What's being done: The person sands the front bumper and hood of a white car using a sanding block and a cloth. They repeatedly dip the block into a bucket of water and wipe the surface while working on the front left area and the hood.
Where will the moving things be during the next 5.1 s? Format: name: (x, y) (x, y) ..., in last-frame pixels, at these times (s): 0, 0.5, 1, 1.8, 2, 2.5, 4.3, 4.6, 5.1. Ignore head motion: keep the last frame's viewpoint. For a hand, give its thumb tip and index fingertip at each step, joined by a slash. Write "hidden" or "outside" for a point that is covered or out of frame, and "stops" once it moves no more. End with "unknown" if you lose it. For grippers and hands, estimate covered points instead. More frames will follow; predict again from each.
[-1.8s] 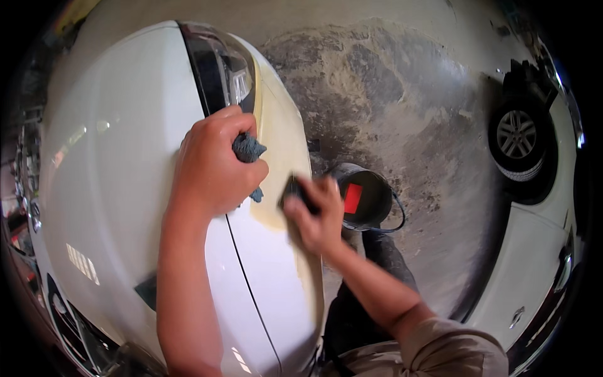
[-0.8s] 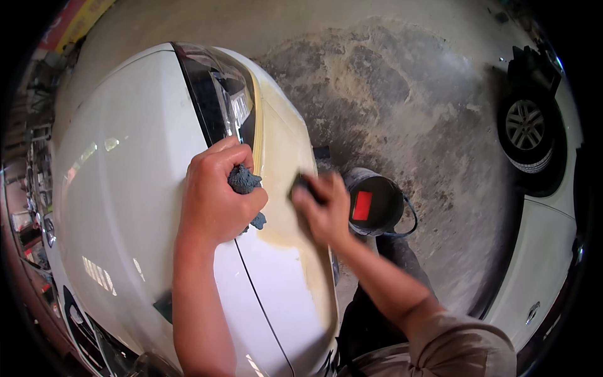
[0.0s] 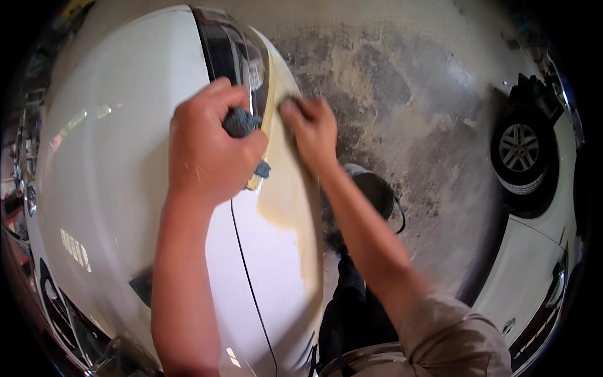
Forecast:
black sanding block: (290, 106) (289, 111) (292, 123) (300, 137) (307, 102) (298, 86) hidden (301, 213) (301, 147)
blue-gray cloth: (242, 124) (244, 130) (247, 125) (266, 149) (274, 150) (233, 124) (318, 133) (294, 99) (266, 100)
left hand: (244, 133)/(231, 124) (248, 139)/(234, 130) (247, 133)/(235, 123) (270, 152)/(260, 139) (283, 155)/(273, 142) (251, 129)/(235, 128) (304, 143)/(287, 126) (279, 120)/(262, 89) (269, 115)/(250, 97)
right hand: (282, 111)/(293, 101) (282, 119)/(290, 103) (284, 126)/(293, 119) (293, 141)/(304, 139) (304, 103)/(310, 104) (299, 82)/(304, 91) (281, 178)/(286, 155) (293, 222)/(305, 194) (296, 150)/(307, 141)

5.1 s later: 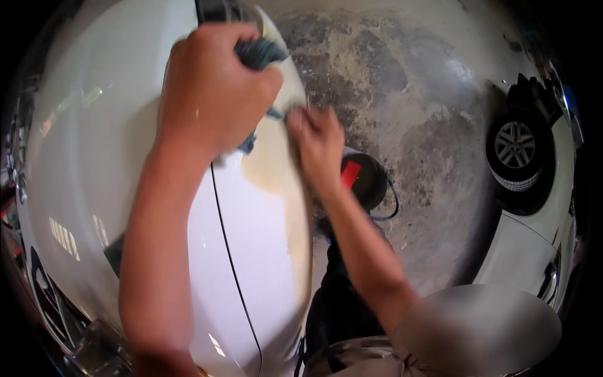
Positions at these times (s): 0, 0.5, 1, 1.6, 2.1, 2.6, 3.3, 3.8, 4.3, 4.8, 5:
black sanding block: (294, 117) (284, 80) (291, 68) (291, 116) (286, 125) (271, 99) (273, 127) (287, 179) (292, 178) (297, 249) (296, 106)
blue-gray cloth: (259, 55) (226, 89) (221, 107) (207, 116) (209, 114) (206, 105) (218, 90) (215, 84) (217, 75) (213, 71) (223, 62)
left hand: (261, 69)/(243, 52) (239, 92)/(222, 88) (236, 107)/(223, 100) (220, 114)/(208, 107) (225, 114)/(210, 107) (225, 102)/(211, 98) (232, 90)/(217, 88) (228, 89)/(214, 88) (229, 83)/(213, 84) (228, 78)/(211, 81) (237, 77)/(219, 79)
right hand: (288, 119)/(301, 112) (283, 78)/(290, 82) (290, 65)/(296, 69) (281, 117)/(293, 107) (273, 130)/(287, 114) (257, 105)/(275, 87) (256, 139)/(278, 113) (274, 190)/(293, 157) (277, 184)/(297, 156) (285, 260)/(304, 228) (286, 108)/(298, 105)

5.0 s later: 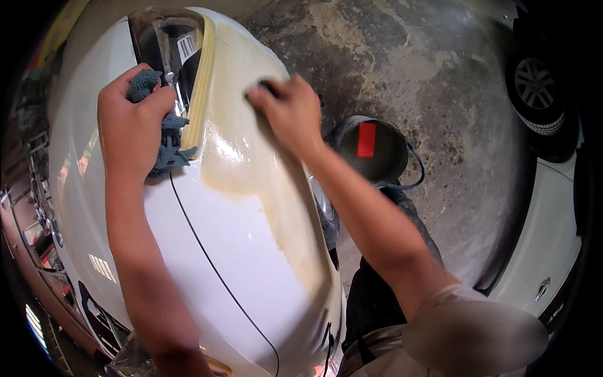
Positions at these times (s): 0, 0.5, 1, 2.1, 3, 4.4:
black sanding block: (264, 91) (253, 66) (358, 166) (418, 161) hidden hidden
red sanding block: (367, 139) (367, 139) (367, 139) (367, 139) (358, 157) (568, 236)
blue-gray cloth: (147, 89) (145, 115) (252, 117) (355, 166) hidden hidden
left hand: (164, 95)/(151, 103) (159, 114)/(146, 114) (233, 119)/(235, 115) (362, 162)/(347, 162) (370, 162)/(351, 165) unknown
right hand: (251, 97)/(269, 90) (263, 55)/(274, 59) (374, 135)/(361, 143) (430, 136)/(410, 144) (360, 156)/(363, 151) (574, 220)/(569, 203)

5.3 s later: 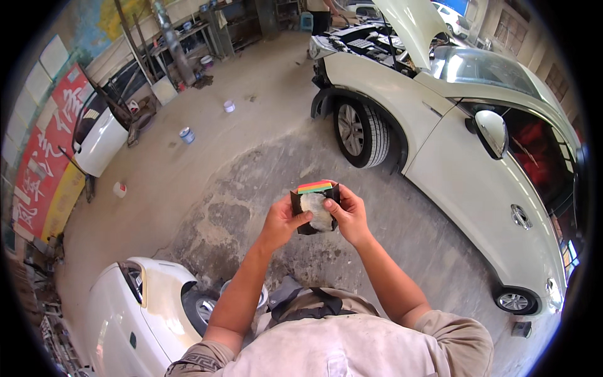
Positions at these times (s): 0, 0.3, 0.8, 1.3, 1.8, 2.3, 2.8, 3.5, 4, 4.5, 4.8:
red sanding block: (315, 204) (280, 170) (241, 136) (201, 133) (160, 137) (141, 144) (145, 185) (153, 239) (164, 247) stops
left hand: (312, 215)/(311, 195) (277, 178)/(278, 161) (238, 141)/(238, 129) (192, 130)/(189, 130) (149, 135)/(148, 139) (132, 142)/(131, 150) (140, 185)/(142, 205) (149, 238)/(159, 255) (166, 247)/(174, 253) (156, 228)/(143, 244) (156, 231)/(141, 244)
right hand: (325, 200)/(322, 184) (289, 161)/(287, 150) (247, 121)/(242, 123) (199, 115)/(196, 127) (156, 127)/(158, 135) (135, 135)/(137, 144) (149, 174)/(139, 182) (158, 224)/(148, 247) (158, 228)/(157, 249) (158, 253)/(167, 247) (156, 257)/(168, 254)

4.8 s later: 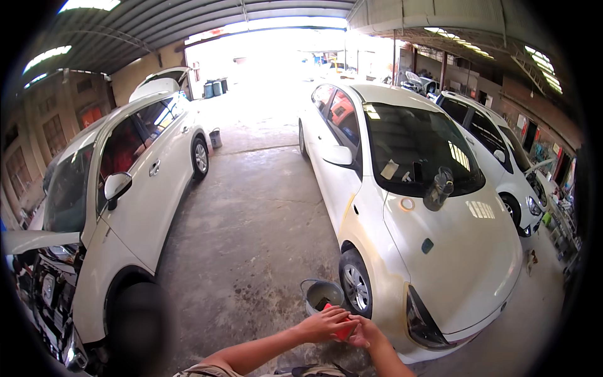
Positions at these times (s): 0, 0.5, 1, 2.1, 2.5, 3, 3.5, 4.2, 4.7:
red sanding block: (340, 323) (303, 298) (270, 308) (280, 341) (277, 346) (271, 342) (280, 327) (341, 316) (384, 278)
blue-gray cloth: hidden hidden hidden hidden hidden (332, 309) (332, 291) (405, 264) (408, 262)
left hand: (339, 337)/(357, 318) (307, 306)/(302, 282) (260, 290)/(269, 288) (269, 328)/(271, 337) (266, 333)/(268, 342) (261, 327)/(270, 336) (269, 312)/(281, 319) (336, 300)/(333, 299) (391, 276)/(381, 271)
right hand: (353, 313)/(340, 316) (357, 311)/(342, 314) outside (324, 320)/(326, 320) (319, 326)/(323, 327) (329, 305)/(331, 310) (333, 294)/(329, 296) (402, 271)/(403, 269) (409, 270)/(409, 264)

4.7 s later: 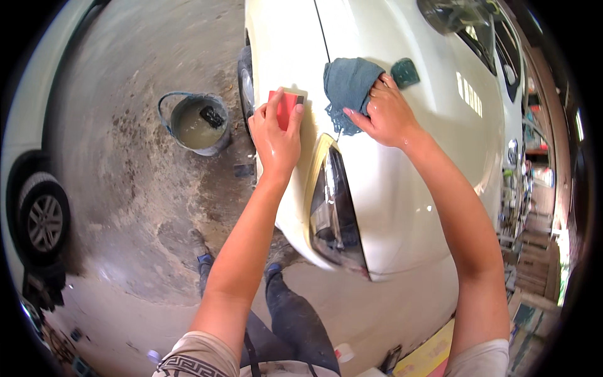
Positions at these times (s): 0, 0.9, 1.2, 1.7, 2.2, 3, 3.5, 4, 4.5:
red sanding block: (285, 108) (303, 103) (301, 84) (310, 113) (313, 118) (305, 109) (310, 131) (307, 131) (301, 111)
blue-gray cloth: (351, 91) (357, 80) stops
left hand: (302, 108)/(282, 91) (318, 105)/(300, 91) (315, 92)/(297, 78) (320, 106)/(305, 91) (326, 116)/(309, 100) (315, 107)/(300, 95) (323, 129)/(308, 112) (315, 128)/(302, 109) (311, 108)/(298, 90)
right hand: (348, 110)/(353, 96) (352, 100)/(350, 86) stops

